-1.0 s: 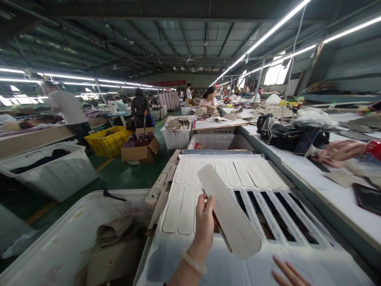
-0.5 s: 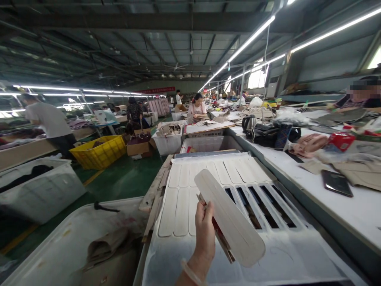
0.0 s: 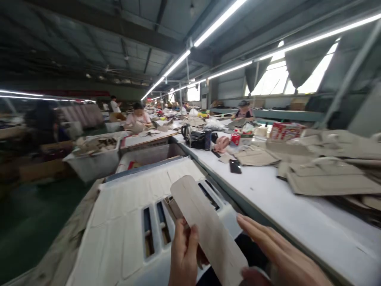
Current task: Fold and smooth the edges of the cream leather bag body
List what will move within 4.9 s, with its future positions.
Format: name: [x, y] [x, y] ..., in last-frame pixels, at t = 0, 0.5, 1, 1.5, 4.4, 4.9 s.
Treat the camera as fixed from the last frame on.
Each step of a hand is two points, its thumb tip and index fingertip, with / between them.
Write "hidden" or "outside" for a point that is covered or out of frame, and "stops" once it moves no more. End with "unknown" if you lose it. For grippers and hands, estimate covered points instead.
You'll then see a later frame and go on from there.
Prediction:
cream oblong leather base panel: [207, 230] outside outside outside outside outside
cream leather bag body: hidden outside outside outside [283, 269] [280, 270]
left hand: [198, 226]/[197, 225] [320, 241]/[308, 207] [310, 238]/[317, 234] [306, 264]/[314, 265] unknown

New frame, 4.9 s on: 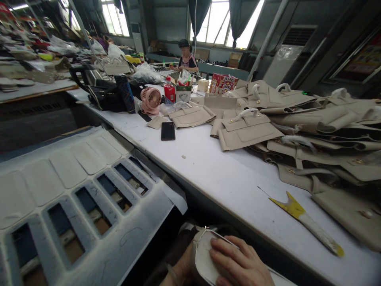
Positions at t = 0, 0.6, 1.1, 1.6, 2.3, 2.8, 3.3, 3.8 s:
cream oblong leather base panel: [238, 272] [246, 278] outside outside outside outside outside [265, 284]
cream leather bag body: [195, 266] [193, 266] [264, 276] [267, 272] [266, 271] [270, 273] [263, 265] [259, 261]
right hand: [216, 273]/[210, 252] [227, 275]/[206, 250] [224, 271]/[207, 250] [216, 285]/[204, 251] outside/[208, 262] outside/[208, 260] [212, 284]/[209, 257] [212, 279]/[212, 254]

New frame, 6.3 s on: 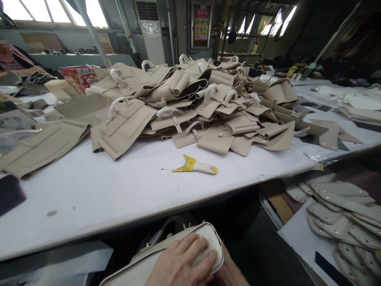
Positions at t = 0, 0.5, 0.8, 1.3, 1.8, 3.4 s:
cream oblong leather base panel: [162, 266] [159, 266] [175, 280] [177, 262] [182, 253] [159, 270]
cream leather bag body: [161, 250] [158, 251] [146, 266] [171, 262] [176, 253] [156, 258]
left hand: [213, 274]/[216, 257] [211, 263]/[216, 251] [198, 238]/[211, 234] [199, 223]/[210, 228] [198, 225]/[211, 231] unknown

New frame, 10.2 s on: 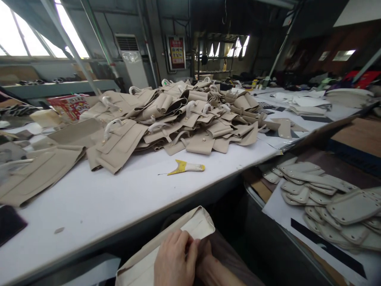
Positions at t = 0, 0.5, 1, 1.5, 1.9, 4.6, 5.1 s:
cream oblong leather base panel: [164, 253] [164, 249] [164, 264] [165, 264] [165, 261] [173, 240] [188, 233]
cream leather bag body: [161, 244] [161, 242] [163, 248] [165, 250] [163, 249] [168, 236] [182, 229]
yellow forked tool with taped handle: [187, 167] [187, 167] [187, 167] [187, 167] [187, 167] [197, 173] [207, 194]
left hand: [193, 238]/[192, 250] [193, 238]/[191, 249] [194, 239]/[194, 250] [192, 243]/[194, 251] [183, 254]/[185, 257] [142, 202]/[152, 206] [219, 190]/[221, 229]

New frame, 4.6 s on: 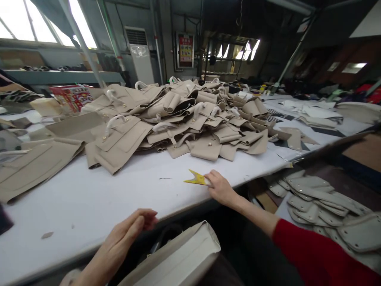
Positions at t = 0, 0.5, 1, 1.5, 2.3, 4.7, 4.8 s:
cream oblong leather base panel: [176, 264] [190, 251] [190, 249] [193, 252] [195, 252] [192, 261] [190, 262]
cream leather bag body: [170, 258] [184, 245] [181, 241] [184, 243] [186, 243] [195, 273] [196, 272]
yellow forked tool with taped handle: [202, 180] [212, 204] [222, 229] [231, 263] [222, 257] [207, 220] [207, 220]
left hand: [143, 215]/[153, 218] [229, 206]/[228, 252] [228, 234]/[222, 245] [211, 253]/[227, 241] [215, 247]/[227, 227] [203, 226]/[202, 245] [204, 227]/[199, 247]

